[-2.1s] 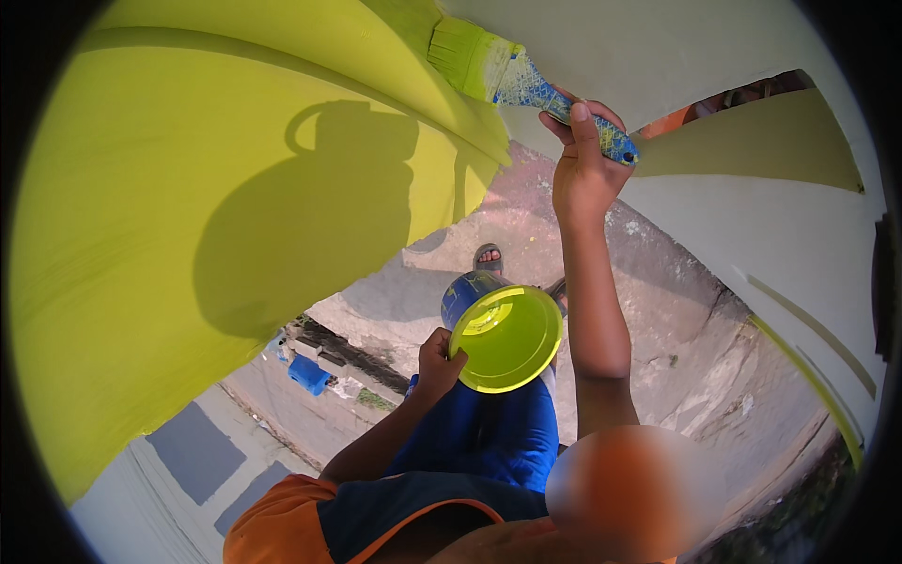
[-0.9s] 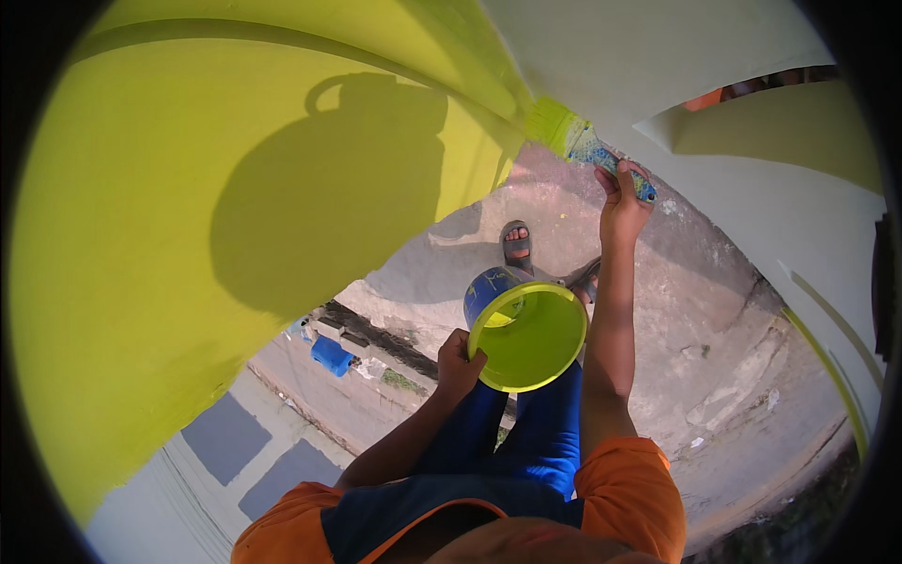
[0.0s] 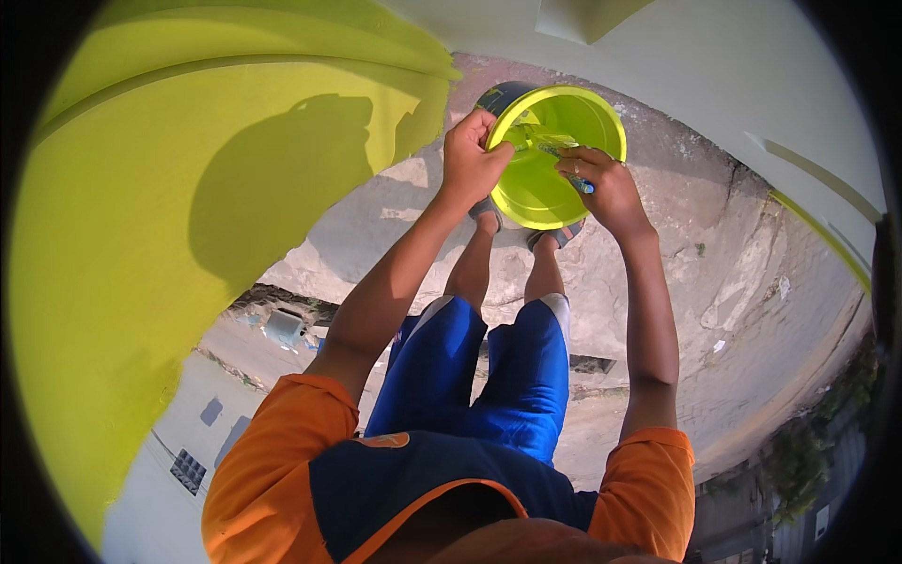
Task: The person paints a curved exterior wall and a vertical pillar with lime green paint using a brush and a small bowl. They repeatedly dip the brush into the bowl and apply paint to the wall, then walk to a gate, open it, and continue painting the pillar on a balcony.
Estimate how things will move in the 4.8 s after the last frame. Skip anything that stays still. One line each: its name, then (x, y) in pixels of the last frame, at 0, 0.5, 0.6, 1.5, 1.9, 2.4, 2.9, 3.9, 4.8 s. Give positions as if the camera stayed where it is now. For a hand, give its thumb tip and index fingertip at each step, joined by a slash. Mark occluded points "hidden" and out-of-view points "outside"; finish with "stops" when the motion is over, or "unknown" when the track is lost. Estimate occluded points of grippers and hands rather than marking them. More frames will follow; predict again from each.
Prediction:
paintbrush with blue handle: (558, 155) (567, 167) (561, 171) (317, 160) (401, 140) (315, 175) (352, 179) (446, 107) (392, 104)
small lime green paint bucket: (552, 152) (580, 164) (570, 162) (427, 249) (437, 250) (438, 260) (433, 259) (441, 252) (450, 262)
left hand: (504, 144)/(501, 136) (542, 153)/(539, 146) (521, 160)/(516, 155) (403, 265)/(398, 262) (408, 268)/(403, 267) (420, 272)/(414, 274) (417, 270)/(412, 270) (413, 274)/(407, 269) (421, 280)/(415, 277)
right hand: (574, 184)/(564, 167) (561, 176)/(554, 165) (568, 171)/(569, 163) (397, 151)/(391, 141) (431, 129)/(429, 127) (371, 155)/(366, 145) (419, 169)/(415, 161) (464, 100)/(464, 98) (410, 87)/(411, 84)

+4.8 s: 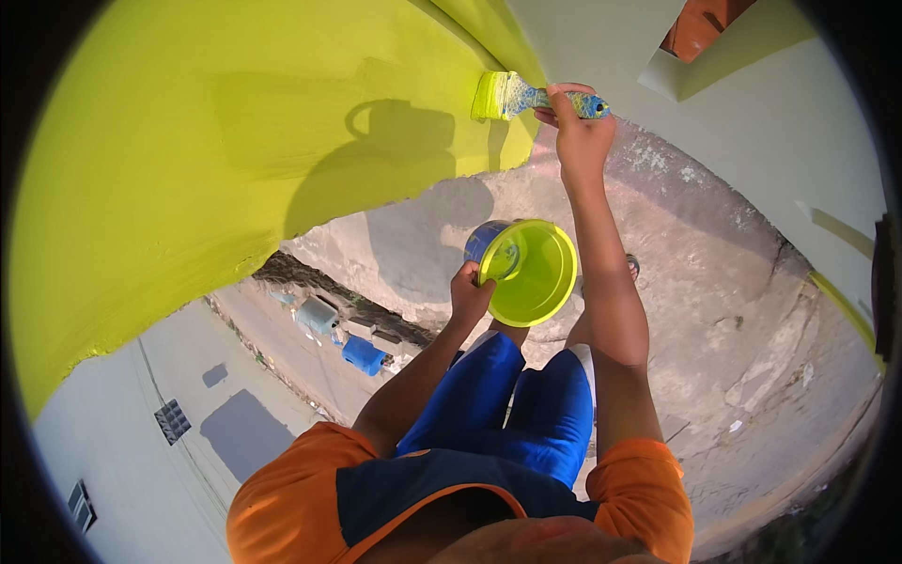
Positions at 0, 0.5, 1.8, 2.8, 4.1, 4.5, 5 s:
paintbrush with blue handle: (533, 97) (440, 15) (542, 143) (541, 156) (532, 81) (533, 61) (490, 36)
small lime green paint bucket: (523, 269) (537, 256) (526, 265) (521, 260) (531, 264) (538, 256) (536, 264)
left hand: (491, 281)/(487, 276) (507, 268)/(500, 265) (494, 284)/(491, 277) (487, 281)/(482, 276) (498, 283)/(493, 278) (503, 277)/(498, 272) (501, 284)/(496, 279)
right hand: (552, 87)/(551, 86) (537, 3)/(523, 8) (563, 143)/(561, 142) (565, 161)/(564, 158) (551, 84)/(550, 79) (577, 74)/(577, 66) (516, 59)/(518, 47)

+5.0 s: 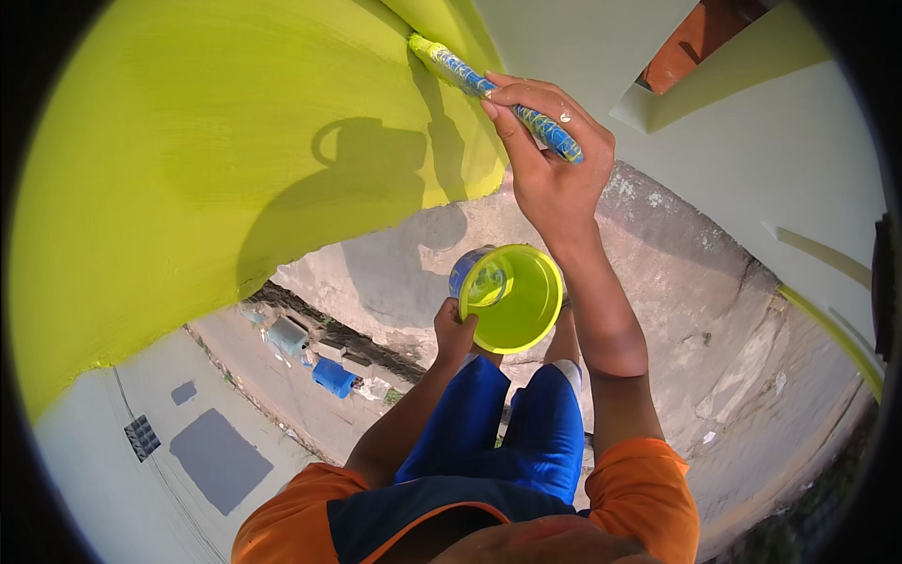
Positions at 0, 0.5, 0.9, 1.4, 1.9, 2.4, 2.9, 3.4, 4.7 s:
paintbrush with blue handle: (482, 87) (512, 113) (491, 36) (527, 144) (526, 156) (530, 203) (660, 364) (681, 465) (739, 541)
small lime green paint bucket: (507, 295) (509, 297) (509, 302) (501, 302) (491, 302) (483, 301) (554, 336) (722, 406) (778, 517)
left hand: (473, 314)/(468, 309) (475, 316)/(471, 310) (476, 319)/(471, 314) (471, 322)/(466, 317) (462, 319)/(457, 314) (457, 309)/(453, 304) (520, 336)/(522, 331) (715, 386)/(726, 381) (791, 502)/(796, 499)
right hand: (503, 111)/(506, 99) (528, 120)/(530, 113) (584, 63)/(572, 48) (551, 151)/(550, 148) (549, 167)/(549, 162) (550, 207)/(550, 206) (672, 388)/(666, 379) (668, 493)/(671, 480) (740, 536)/(737, 533)

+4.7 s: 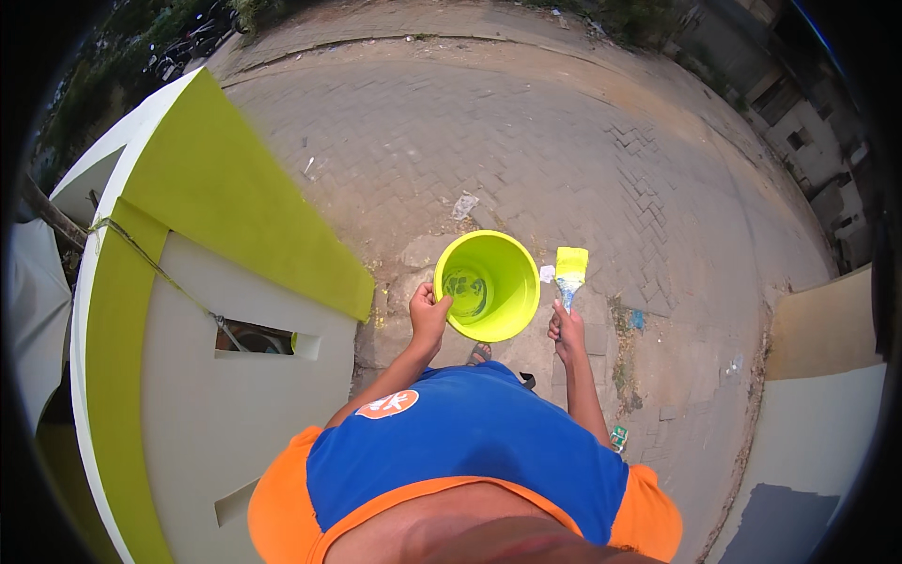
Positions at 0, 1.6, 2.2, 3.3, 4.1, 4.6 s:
paintbrush with blue handle: (568, 285) (408, 29) (318, 49) (224, 59) (195, 73) (156, 103)
small lime green paint bucket: (485, 286) (354, 64) (296, 75) (220, 75) (188, 90) (153, 118)
left hand: (448, 298)/(441, 291) (340, 79)/(335, 79) (285, 89)/(281, 90) (212, 85)/(212, 87) (171, 117)/(172, 118) (181, 170)/(182, 173)
right hand: (555, 301)/(555, 307) (408, 36)/(407, 42) (317, 57)/(318, 59) (229, 63)/(228, 65) (195, 78)/(195, 80) (158, 107)/(158, 108)

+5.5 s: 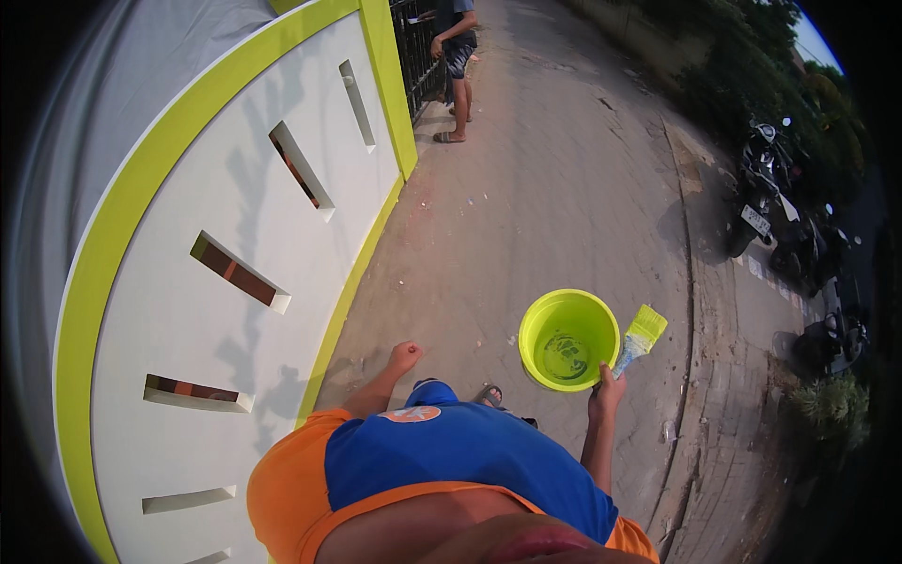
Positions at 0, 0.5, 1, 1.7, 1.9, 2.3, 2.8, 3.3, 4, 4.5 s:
paintbrush with blue handle: (631, 348) (577, 184) (613, 153) (553, 62) (550, 56) (570, 53) (539, 15) (509, 13) (501, 12) (501, 14)
small lime green paint bucket: (568, 340) (526, 192) (574, 145) (524, 62) (523, 54) (544, 51) (522, 23) (493, 21) (484, 21) (483, 23)
black metal barred gate: (414, 54) (414, 54) (414, 54) (414, 54) (414, 54) (414, 54) (414, 54) (414, 54) outside (395, 4)
left hand: (419, 350)/(417, 351) (386, 291)/(388, 296) (490, 134)/(492, 136) (474, 79)/(475, 78) (491, 60)/(492, 58) (495, 58)/(496, 57) (455, 35)/(454, 34) (443, 1)/outside (438, 16)/(437, 16) (439, 19)/(439, 20)
right hand: (599, 362)/(603, 354) (560, 202)/(562, 199) (593, 155)/(594, 156) (540, 66)/(542, 67) (535, 58)/(537, 60) (555, 54)/(557, 56) (535, 21)/(535, 21) (506, 17)/(505, 18) (498, 17)/(497, 18) (494, 19)/(495, 20)

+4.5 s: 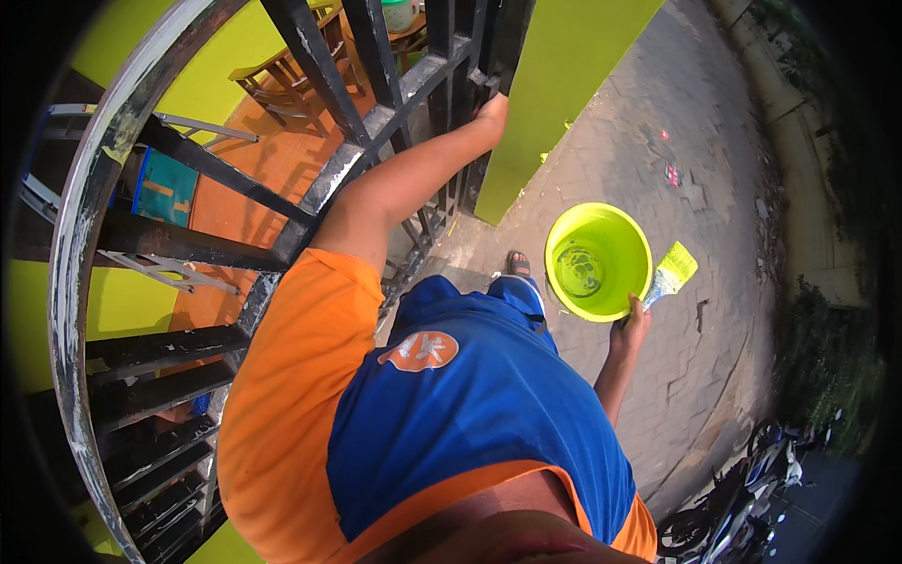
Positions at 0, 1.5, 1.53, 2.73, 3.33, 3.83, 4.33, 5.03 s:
paintbrush with blue handle: (662, 283) (569, 112) (561, 111) (493, 30) (481, 18) outside (315, 17) (230, 54)
small lime green paint bucket: (598, 262) (523, 137) (518, 138) (458, 59) (443, 50) (393, 31) (298, 53) (218, 85)
black metal barred gate: (247, 289) (271, 302) (269, 301) (278, 393) stops
left hand: (483, 118)/(484, 116) (448, 178)/(443, 174) (447, 177)/(442, 172) outside (290, 52)/(291, 54) (297, 95)/(297, 94) (271, 91)/(269, 92) (207, 109)/(209, 111)
right hand: (631, 296)/(634, 283) (559, 138)/(554, 132) (555, 140)/(550, 134) (488, 53)/(483, 48) (477, 39)/(473, 37) (420, 16)/(418, 14) (319, 29)/(314, 30) (234, 62)/(232, 65)

